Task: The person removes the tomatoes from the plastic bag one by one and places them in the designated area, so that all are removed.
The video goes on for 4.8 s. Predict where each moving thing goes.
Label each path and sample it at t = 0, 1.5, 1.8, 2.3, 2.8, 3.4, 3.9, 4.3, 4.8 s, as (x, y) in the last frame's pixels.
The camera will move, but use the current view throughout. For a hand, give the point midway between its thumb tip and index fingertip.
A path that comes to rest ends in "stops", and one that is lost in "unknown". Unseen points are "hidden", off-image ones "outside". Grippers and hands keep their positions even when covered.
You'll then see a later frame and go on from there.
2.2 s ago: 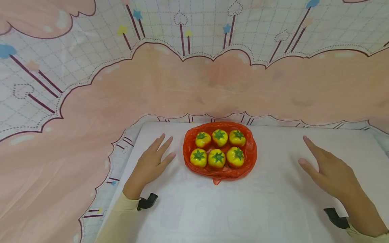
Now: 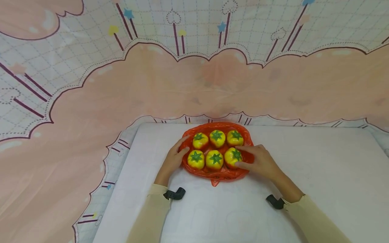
yellow tomato with green top: (233, 158) (235, 158) (237, 157) (240, 155) (247, 150) (255, 146) (259, 144) (263, 142) (266, 141)
right hand: (231, 156) (230, 157) (232, 157) (235, 154) (243, 149) (250, 145) (255, 142) (258, 140) (261, 137)

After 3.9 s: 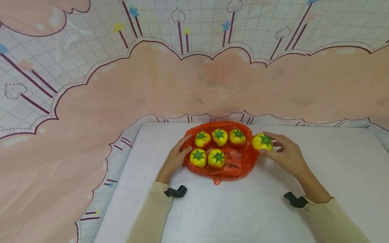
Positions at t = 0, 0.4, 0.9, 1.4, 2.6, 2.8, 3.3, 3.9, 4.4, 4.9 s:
yellow tomato with green top: (262, 143) (265, 141) (269, 140) (272, 139) (268, 139) (267, 139) stops
right hand: (257, 141) (260, 139) (264, 136) (266, 135) (263, 136) (262, 136) (263, 135) (264, 134) stops

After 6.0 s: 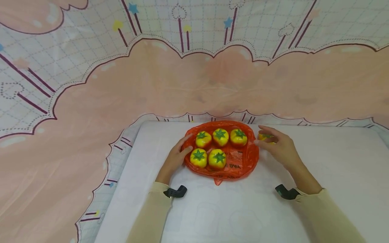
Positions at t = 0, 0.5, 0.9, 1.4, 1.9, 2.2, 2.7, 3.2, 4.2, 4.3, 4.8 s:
yellow tomato with green top: (238, 137) (238, 137) (238, 137) (238, 139) (237, 140) (237, 140) (236, 141) (237, 142) (246, 140) (248, 139) (252, 139)
right hand: (252, 133) (241, 135) (236, 135) (235, 138) (234, 140) (234, 140) (233, 142) (233, 142) (242, 138) (243, 138) (248, 137)

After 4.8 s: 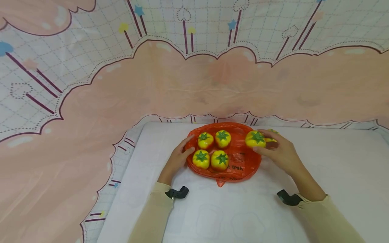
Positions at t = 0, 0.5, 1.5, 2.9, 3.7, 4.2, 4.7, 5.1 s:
yellow tomato with green top: (255, 140) (261, 140) (272, 141) (287, 143) (293, 141) stops
right hand: (251, 138) (257, 138) (269, 138) (285, 139) (290, 136) stops

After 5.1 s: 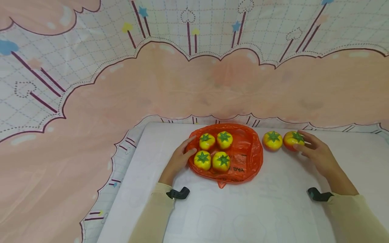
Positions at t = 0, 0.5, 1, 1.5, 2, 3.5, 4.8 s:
right hand: (290, 136) (290, 137) (290, 138) (289, 140) (289, 140) (290, 136) (254, 148)

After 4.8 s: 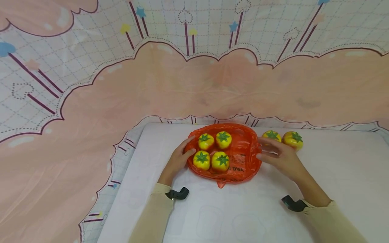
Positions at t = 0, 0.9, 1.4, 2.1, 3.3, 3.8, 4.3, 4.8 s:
yellow tomato with green top: (220, 161) (220, 161) (220, 161) (220, 161) (222, 161) (223, 160) (229, 158) (233, 156)
right hand: (253, 147) (233, 153) (224, 157) (218, 159) (215, 160) (217, 159) (222, 157) (227, 155)

